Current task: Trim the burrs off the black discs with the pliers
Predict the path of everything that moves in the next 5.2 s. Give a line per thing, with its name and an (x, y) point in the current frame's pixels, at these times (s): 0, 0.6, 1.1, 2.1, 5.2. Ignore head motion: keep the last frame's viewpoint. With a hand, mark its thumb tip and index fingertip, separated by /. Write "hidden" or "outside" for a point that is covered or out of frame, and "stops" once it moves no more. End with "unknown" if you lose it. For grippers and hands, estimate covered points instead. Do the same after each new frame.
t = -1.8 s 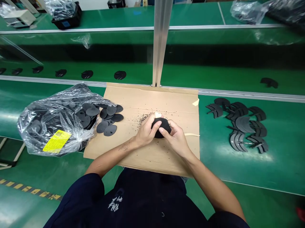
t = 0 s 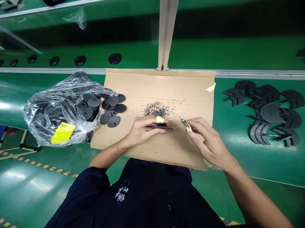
cream-handled cutting pliers: (188, 127) (180, 131) (187, 129) (179, 131) (208, 128)
black plastic disc part: (160, 127) (160, 128) (160, 129) (160, 128) (128, 57)
left hand: (167, 131)/(169, 122) (166, 134)/(169, 124) (167, 134)/(169, 126) (159, 129)/(164, 123) (125, 98)/(126, 99)
right hand: (187, 131)/(180, 120) (180, 137)/(173, 123) (178, 134)/(175, 124) (179, 130)/(174, 122) (299, 47)/(271, 69)

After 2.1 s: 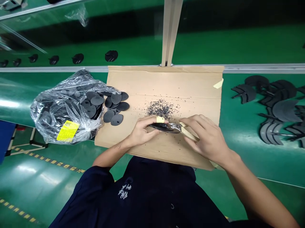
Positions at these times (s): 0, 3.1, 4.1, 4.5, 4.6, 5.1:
cream-handled cutting pliers: (184, 130) (215, 127) stops
black plastic disc part: (164, 128) (128, 54) stops
black plastic disc part: hidden (299, 69) (172, 116) (173, 117) (172, 118) (177, 135)
left hand: (163, 128)/(168, 122) (128, 97)/(129, 97) (169, 113)/(170, 103) (170, 115)/(172, 106) (173, 117)/(174, 105) (174, 134)/(185, 127)
right hand: (184, 129)/(179, 121) outside/(289, 61) (174, 116)/(170, 111) (172, 116)/(173, 117) (173, 117)/(175, 120) (184, 130)/(174, 131)

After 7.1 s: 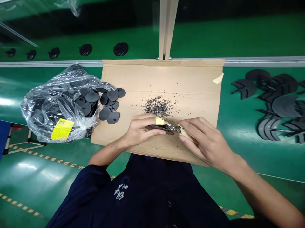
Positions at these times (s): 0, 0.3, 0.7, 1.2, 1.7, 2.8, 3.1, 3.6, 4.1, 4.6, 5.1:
cream-handled cutting pliers: (182, 131) (183, 132) (185, 127) (194, 129) (184, 132) (192, 130) (192, 130) (192, 130) hidden hidden hidden
black plastic disc part: (161, 129) (163, 130) (165, 120) (165, 127) (167, 131) (151, 45) (131, 43) stops
black plastic disc part: hidden hidden hidden hidden hidden hidden (267, 78) (227, 106) (172, 118) (175, 118) (175, 122)
left hand: (168, 133)/(169, 124) (168, 134)/(170, 126) (166, 122)/(167, 116) (161, 128)/(169, 121) (161, 130)/(169, 124) (152, 45)/(145, 47) (124, 85)/(122, 85) (110, 118)/(113, 114) (172, 108)/(174, 105) (180, 117)/(178, 107) (176, 126)/(181, 112)
right hand: (180, 136)/(174, 122) (180, 132)/(178, 126) (174, 124)/(173, 120) (188, 129)/(183, 121) (184, 127)/(181, 123) (225, 118)/(215, 111) (242, 81)/(246, 86) (216, 108)/(214, 104) (170, 120)/(169, 115) (173, 117)/(172, 114) (175, 122)/(170, 115)

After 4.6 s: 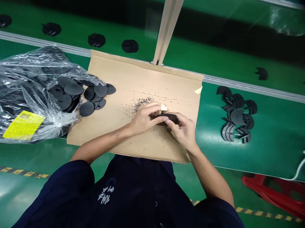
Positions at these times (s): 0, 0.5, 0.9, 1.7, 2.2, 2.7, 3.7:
cream-handled cutting pliers: hidden hidden hidden (174, 128) (174, 130) (174, 131) (165, 139)
black plastic disc part: (166, 119) (166, 122) (164, 125) (147, 116) (152, 127) (153, 128) (156, 130)
left hand: (170, 118)/(168, 110) (168, 126)/(173, 114) (168, 130)/(169, 121) (148, 112)/(147, 108) (159, 132)/(161, 123) (158, 135)/(161, 123) (155, 130)/(158, 128)
right hand: (164, 118)/(162, 115) (165, 122)/(162, 116) (164, 124)/(161, 119) (175, 134)/(178, 120) (169, 137)/(168, 123) (169, 137)/(168, 125) (161, 139)/(160, 128)

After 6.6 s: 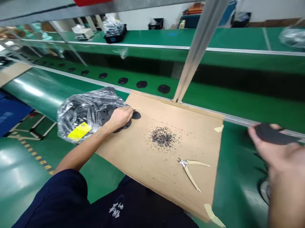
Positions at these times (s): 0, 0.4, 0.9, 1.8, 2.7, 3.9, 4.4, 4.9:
cream-handled cutting pliers: (189, 167) (189, 167) (189, 167) (189, 167) (189, 167) (184, 164) (189, 163) (181, 171)
black plastic disc part: hidden (181, 146) (179, 148) (176, 161) (163, 142) (165, 156) (165, 154) (168, 157)
left hand: (134, 112)/(134, 112) (172, 143)/(178, 141) (170, 147)/(175, 143) (176, 163)/(179, 155) (167, 142)/(169, 141) (170, 162)/(174, 155) (170, 158)/(172, 151) (164, 152)/(173, 154)

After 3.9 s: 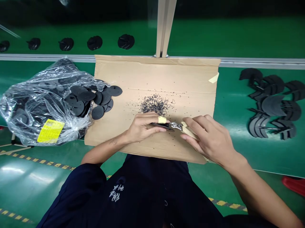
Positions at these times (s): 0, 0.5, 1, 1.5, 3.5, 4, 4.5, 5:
cream-handled cutting pliers: (185, 129) (191, 127) (183, 138) (185, 129) (202, 131) stops
black plastic disc part: (162, 126) (161, 123) (166, 125) (167, 130) (145, 36) (148, 38) stops
black plastic disc part: hidden hidden hidden hidden hidden (285, 88) (229, 101) (170, 115)
left hand: (168, 131)/(171, 122) (168, 127)/(169, 119) (160, 122)/(170, 121) (162, 126)/(174, 121) (154, 23)/(147, 33) (126, 74)/(126, 71) (115, 92)/(118, 85) (175, 109)/(170, 104)
right hand: (179, 134)/(180, 122) (176, 131)/(179, 122) (177, 134)/(173, 126) (183, 128)/(183, 121) (217, 126)/(214, 118) (279, 75)/(269, 87) unknown

